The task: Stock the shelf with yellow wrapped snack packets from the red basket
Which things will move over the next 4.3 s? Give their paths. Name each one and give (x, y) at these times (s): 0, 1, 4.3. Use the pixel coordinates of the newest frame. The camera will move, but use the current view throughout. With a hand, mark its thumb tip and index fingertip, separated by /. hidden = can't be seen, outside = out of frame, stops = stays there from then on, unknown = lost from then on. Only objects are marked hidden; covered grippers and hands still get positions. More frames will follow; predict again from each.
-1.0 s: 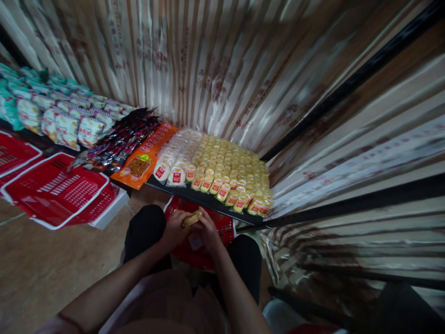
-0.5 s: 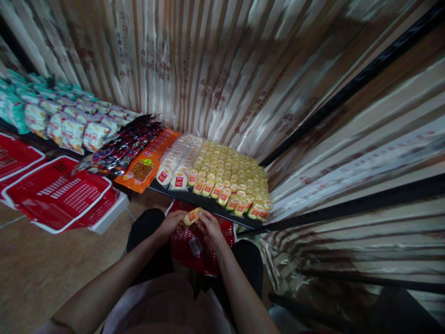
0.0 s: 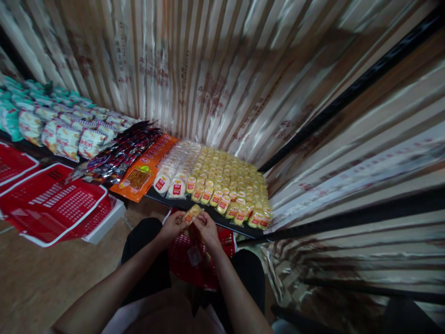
yellow wrapped snack packet: (191, 214) (189, 190) (194, 195)
left hand: (191, 222)/(190, 217) (189, 193)/(187, 184) (201, 236)/(201, 235)
right hand: (192, 217)/(195, 212) (197, 202)/(196, 196) (202, 234)/(200, 236)

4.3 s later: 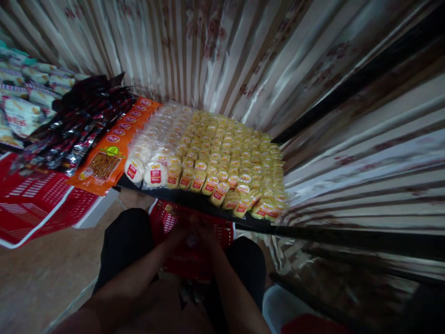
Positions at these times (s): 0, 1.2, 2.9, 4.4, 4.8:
yellow wrapped snack packet: hidden hidden (166, 216) hidden (175, 225)
left hand: (193, 224)/(195, 222) (176, 193)/(179, 181) (178, 220)/(182, 220) unknown
right hand: (196, 221)/(194, 222) (187, 195)/(189, 187) (193, 234)/(189, 226) unknown

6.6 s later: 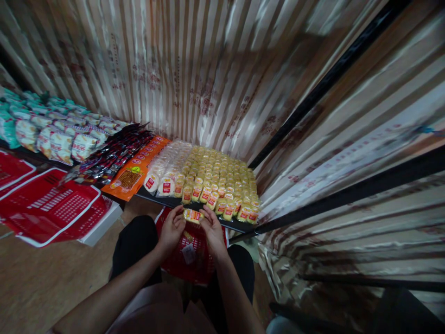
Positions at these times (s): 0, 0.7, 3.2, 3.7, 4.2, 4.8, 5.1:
yellow wrapped snack packet: (193, 216) (196, 200) (196, 195) stops
yellow wrapped snack packet: hidden hidden hidden hidden (192, 240) (197, 233) (199, 224)
left hand: (185, 219)/(183, 207) (188, 206)/(191, 199) unknown
right hand: (199, 218)/(203, 208) (198, 205)/(201, 200) unknown

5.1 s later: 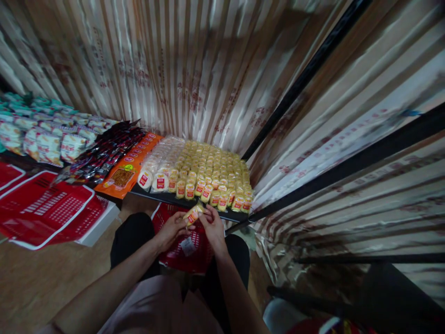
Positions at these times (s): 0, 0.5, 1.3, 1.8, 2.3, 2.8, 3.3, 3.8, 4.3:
yellow wrapped snack packet: (193, 215) (201, 196) (199, 193) (199, 193) (198, 198) stops
left hand: (191, 220)/(189, 217) (191, 202)/(193, 197) (195, 199)/(195, 191) (196, 198)/(196, 192) (188, 195)/(185, 185) (190, 190)/(181, 177) (192, 187)/(182, 174) (193, 188)/(180, 174) (185, 186)/(177, 173)
right hand: (200, 214)/(205, 206) (203, 194)/(205, 187) (203, 195)/(203, 190) (201, 195)/(198, 194) (201, 196)/(197, 194) (200, 196)/(197, 195) (200, 195)/(197, 194) (200, 196)/(198, 191) (189, 167)/(184, 166)

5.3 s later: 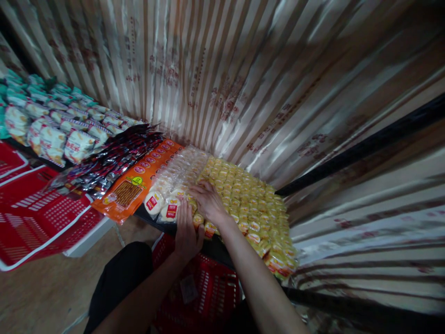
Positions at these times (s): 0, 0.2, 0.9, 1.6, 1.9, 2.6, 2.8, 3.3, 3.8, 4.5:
right hand: (198, 199)/(186, 194) (199, 199)/(189, 196) (203, 194)/(197, 190) (209, 200)/(207, 200) (210, 207)/(208, 205) (205, 206)/(202, 206) (205, 205)/(202, 203) (205, 204)/(202, 203) (213, 242)/(212, 236) (207, 235)/(203, 228)

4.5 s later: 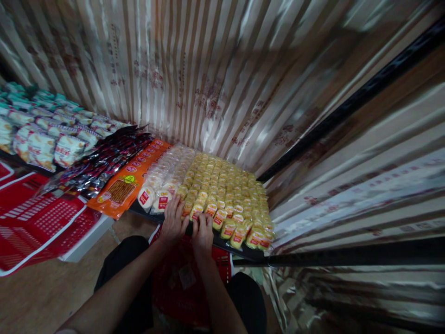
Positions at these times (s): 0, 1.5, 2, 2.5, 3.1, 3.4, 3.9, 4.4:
yellow wrapped snack packet: (187, 208) (195, 212) stops
yellow wrapped snack packet: hidden hidden hidden (180, 260) (193, 265) (198, 264) (210, 227) (209, 217)

